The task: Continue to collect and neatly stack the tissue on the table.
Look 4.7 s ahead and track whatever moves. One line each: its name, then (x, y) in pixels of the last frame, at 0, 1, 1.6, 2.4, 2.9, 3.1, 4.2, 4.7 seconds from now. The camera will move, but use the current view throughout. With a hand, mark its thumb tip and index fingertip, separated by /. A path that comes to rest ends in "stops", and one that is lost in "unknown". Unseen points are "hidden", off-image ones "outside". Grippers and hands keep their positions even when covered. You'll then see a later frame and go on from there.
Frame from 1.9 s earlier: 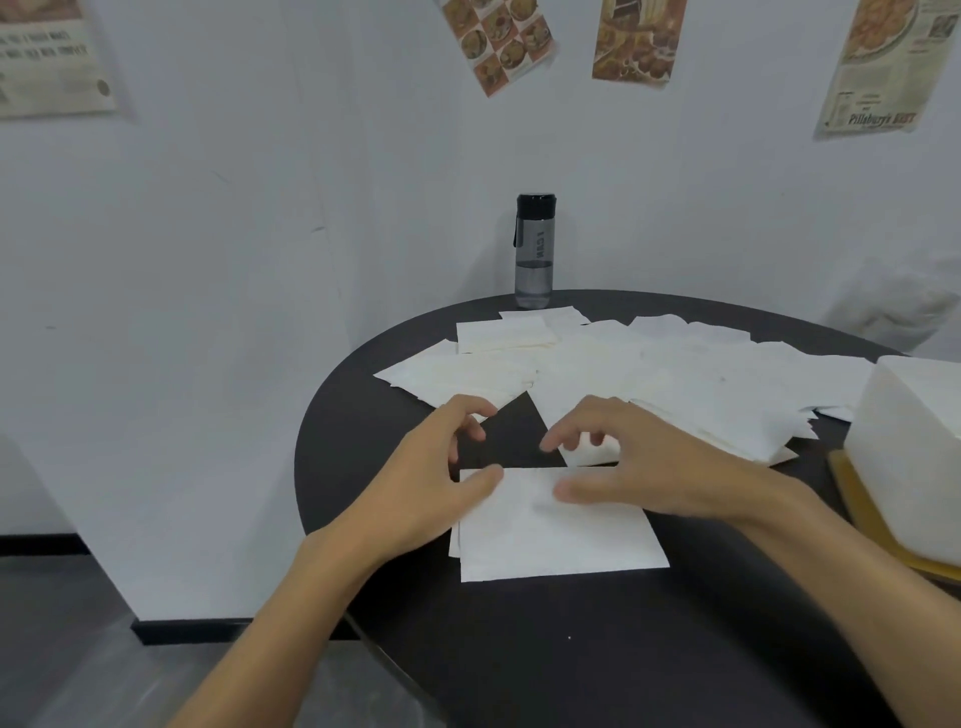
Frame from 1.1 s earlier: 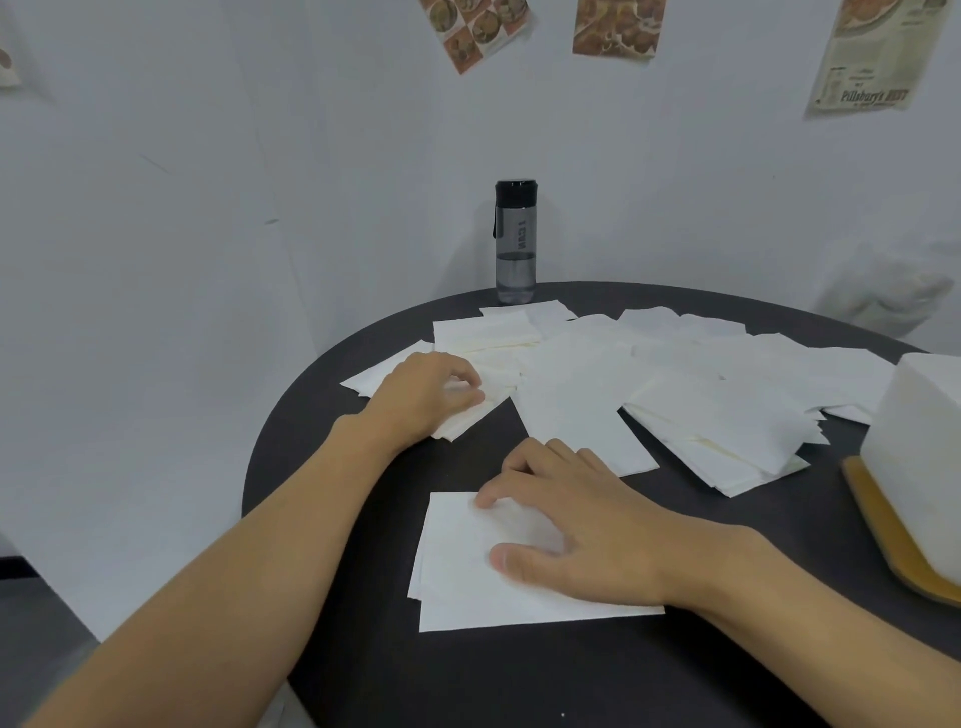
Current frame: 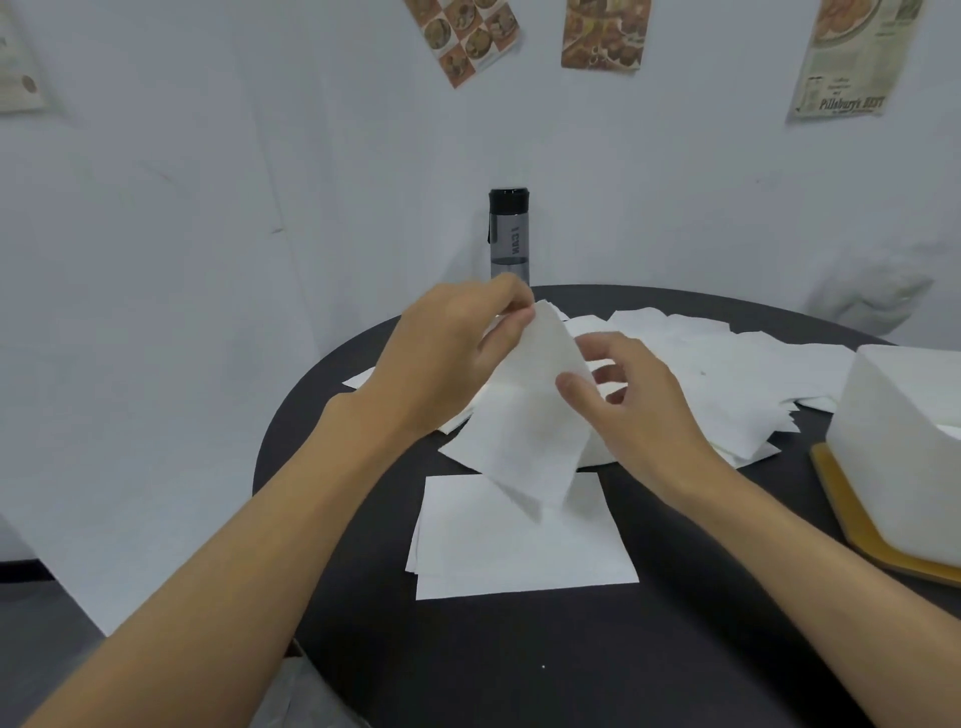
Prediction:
white tissue: (526, 408) (541, 410) (521, 510) (521, 537) stops
white tissue: hidden hidden (441, 390) (441, 390) (447, 391) (448, 396) (497, 384) (506, 382)
left hand: (523, 310)/(519, 314) (510, 354)/(527, 343) (489, 456)/(491, 430) (450, 412)/(445, 400) (447, 417)/(436, 405) (436, 413)/(434, 407) (477, 345)/(489, 352) (474, 352)/(481, 355)
right hand: (562, 372)/(567, 342) (605, 318)/(579, 382) (540, 458)/(547, 441) (541, 454)/(530, 461) (534, 451)/(528, 467) (532, 450)/(527, 467) (547, 379)/(553, 340) (567, 368)/(558, 370)

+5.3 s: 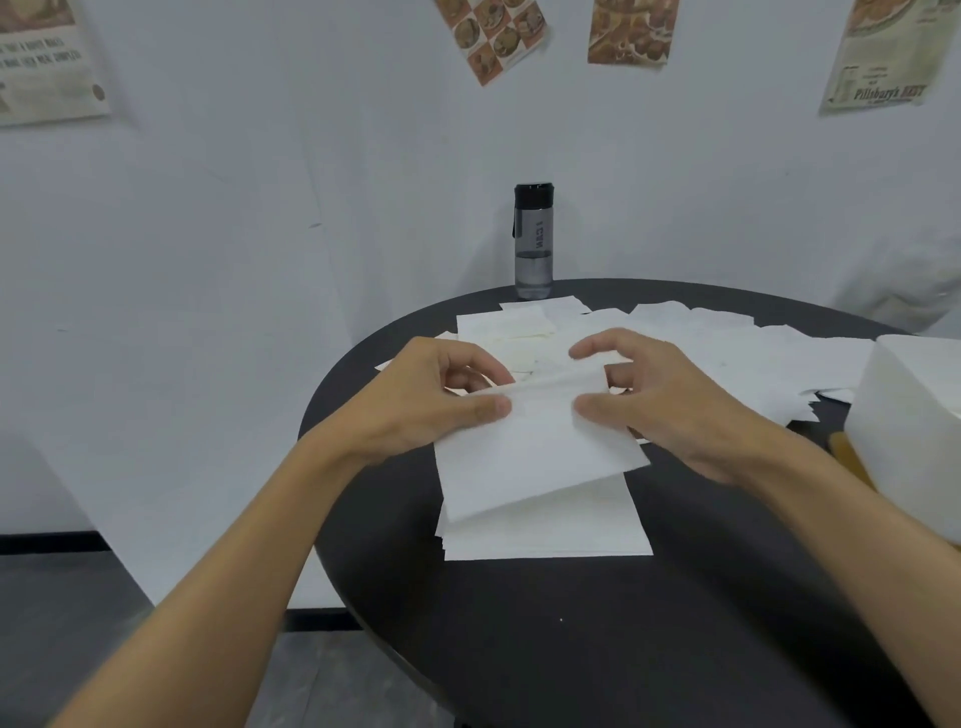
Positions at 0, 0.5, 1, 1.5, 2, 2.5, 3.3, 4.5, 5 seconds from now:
white tissue: (536, 443) (542, 505) (540, 512) (540, 512) (540, 512) (540, 512) (540, 512) hidden hidden
white tissue: hidden (460, 372) (460, 372) (463, 365) (452, 354) (516, 345) (527, 455) (536, 501) (536, 501)
left hand: (508, 402)/(508, 392) (518, 479)/(524, 459) (468, 389)/(470, 385) (430, 372)/(432, 365) (422, 337)/(429, 339) (482, 319)/(490, 322) (480, 414)/(484, 392) (416, 368)/(409, 353) (400, 356)/(406, 360)
right hand: (571, 404)/(565, 364) (576, 489)/(564, 443) (554, 431)/(547, 430) (550, 421)/(549, 440) (552, 415)/(550, 435) (569, 355)/(607, 305) (562, 420)/(555, 408) (534, 435)/(537, 454) (532, 434)/(537, 454)

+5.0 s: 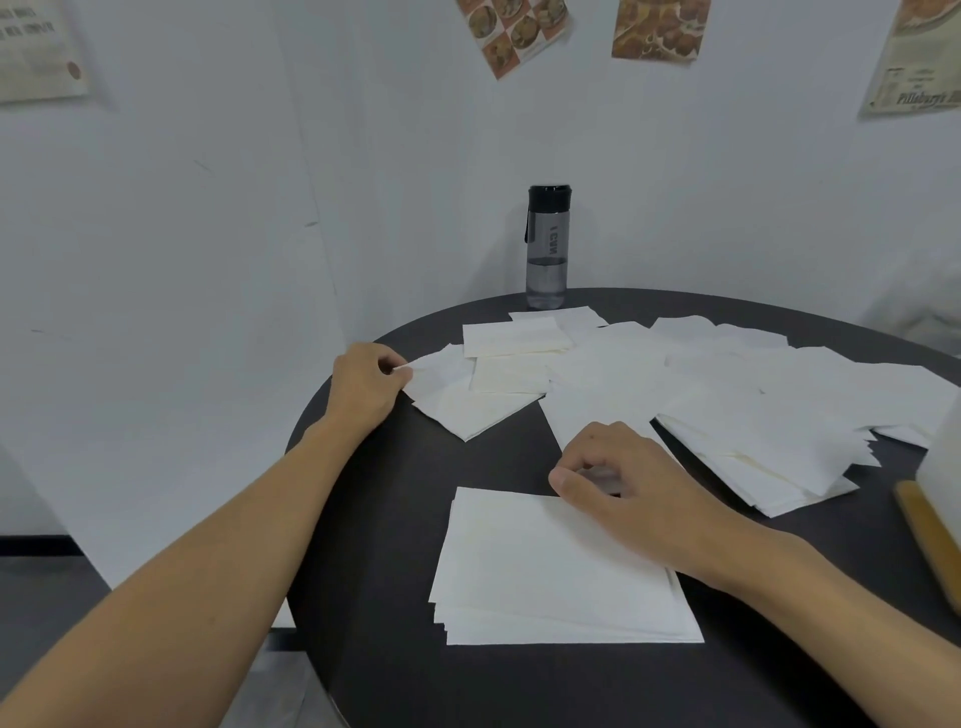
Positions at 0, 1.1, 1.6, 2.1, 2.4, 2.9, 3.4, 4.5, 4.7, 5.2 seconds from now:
white tissue: (466, 392) (550, 351) (599, 402) (601, 403) (581, 407) (574, 452) (560, 576) (568, 597) stops
white tissue: hidden (357, 459) (357, 459) (357, 459) (357, 459) (357, 459) (357, 459) (418, 416) (421, 419) (456, 441)
left hand: (401, 370)/(407, 375) (502, 275)/(511, 271) (524, 373)/(504, 319) (516, 394)/(527, 386) (500, 377)/(503, 379) (491, 375)/(468, 328) (500, 498)/(508, 465) (421, 424)/(408, 426) (404, 424)/(407, 435) (462, 457)/(453, 435)
right hand: (550, 474)/(555, 498) (626, 373)/(685, 301) (667, 358)/(668, 346) (648, 367)/(650, 339) (648, 372)/(646, 375) (624, 403)/(629, 359) (599, 509)/(601, 505) (566, 478)/(572, 503) stops

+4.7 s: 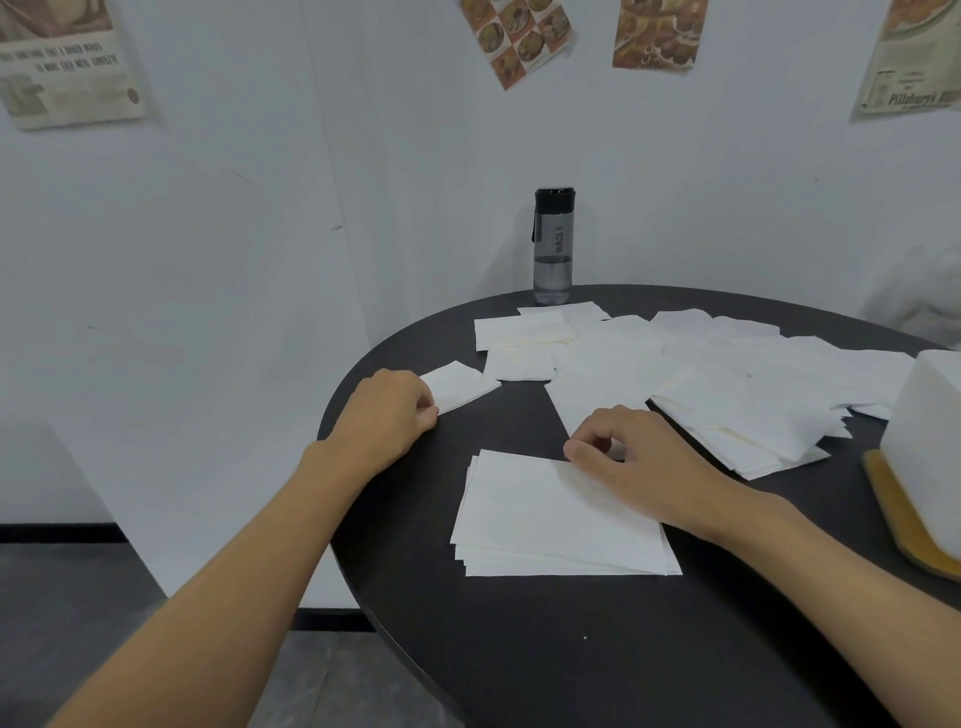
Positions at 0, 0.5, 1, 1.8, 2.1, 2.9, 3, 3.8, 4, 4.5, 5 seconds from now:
white tissue: (443, 390) (473, 403) (479, 398) (493, 404) (506, 411) (556, 379) (560, 371) (570, 439) (553, 450) (564, 445) (566, 443)
left hand: (424, 405)/(426, 415) (476, 433)/(468, 414) (468, 412)/(466, 413) (469, 408)/(456, 421) (489, 381)/(477, 394) (532, 363)/(510, 311) (528, 357)/(527, 345) (545, 395)/(562, 380) (535, 406)/(552, 390) (539, 410)/(543, 414) (502, 434)/(522, 411)
right hand: (569, 444)/(574, 468) (571, 443)/(578, 467) (573, 441)/(580, 465) (577, 437)/(583, 465) (592, 395)/(599, 361) (649, 329)/(595, 349) (654, 323)/(601, 344) (596, 390)/(596, 363) (590, 403)/(591, 391) (617, 384)/(624, 396) (637, 373)/(640, 378)

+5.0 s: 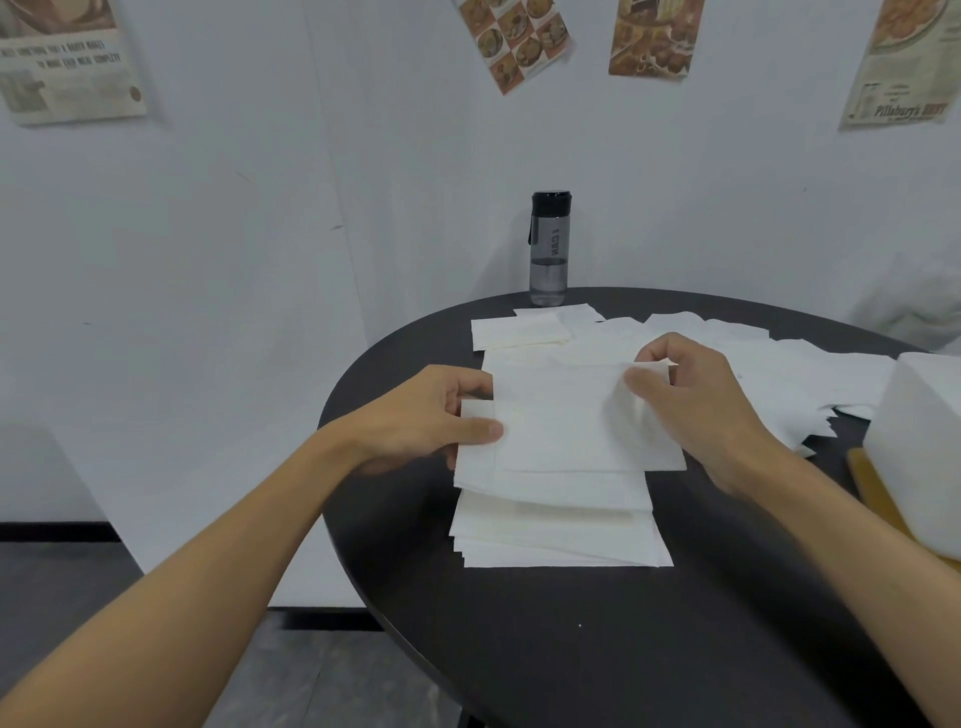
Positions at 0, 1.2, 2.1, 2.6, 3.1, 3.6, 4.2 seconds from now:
white tissue: (563, 438) (545, 500) (542, 497) (542, 497) (542, 497) (542, 497) hidden
white tissue: (520, 330) (520, 330) (520, 330) (530, 321) (562, 292) (550, 347) (550, 498)
left hand: (500, 430)/(520, 408) (508, 447)/(511, 446) (496, 340)/(491, 332) (486, 328)/(482, 348) (503, 258)/(506, 265) (493, 292)/(497, 306) (498, 439)/(502, 436)
right hand: (632, 372)/(634, 376) (574, 484)/(568, 469) (582, 414)/(579, 431) (589, 413)/(578, 426) (602, 385)/(621, 348) (614, 356)/(626, 327) (593, 472)/(591, 458)

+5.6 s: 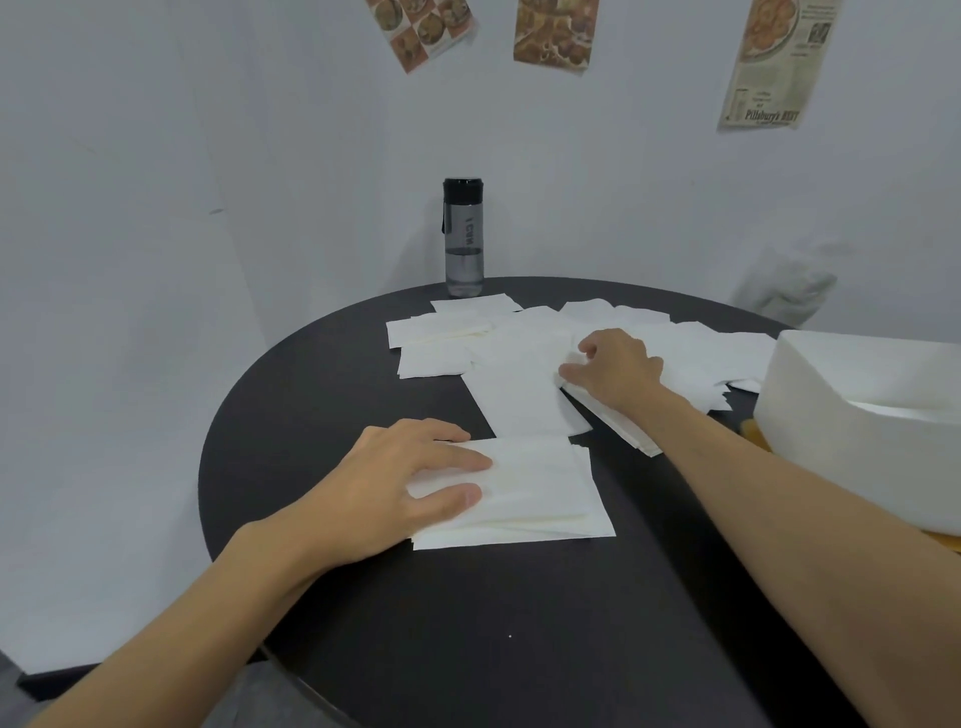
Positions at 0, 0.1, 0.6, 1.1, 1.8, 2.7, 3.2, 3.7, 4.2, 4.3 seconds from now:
stack of white tissues: (509, 501) (509, 501) (509, 501) (509, 501) (509, 501) (509, 501) (509, 501) (503, 511) (508, 439) (518, 423)
white tissue: (529, 390) (529, 390) (524, 390) (528, 381) (530, 333) (490, 363) (506, 487) hidden hidden hidden
left hand: (477, 488)/(496, 462) (477, 486)/(496, 462) (476, 494)/(495, 471) (472, 498)/(492, 478) (408, 352)/(409, 334) (407, 352)/(397, 303) (433, 496)/(439, 519) (448, 492)/(432, 427) (467, 436)/(444, 390) (472, 420)/(467, 383)
right hand: (566, 367)/(575, 362) (564, 367)/(572, 352) (524, 386)/(536, 360) (539, 355)/(539, 362) (556, 289)/(551, 291) (522, 377)/(512, 353) (527, 464)/(540, 428) (527, 509)/(537, 480) (547, 432)/(567, 364) (550, 422)/(591, 332)

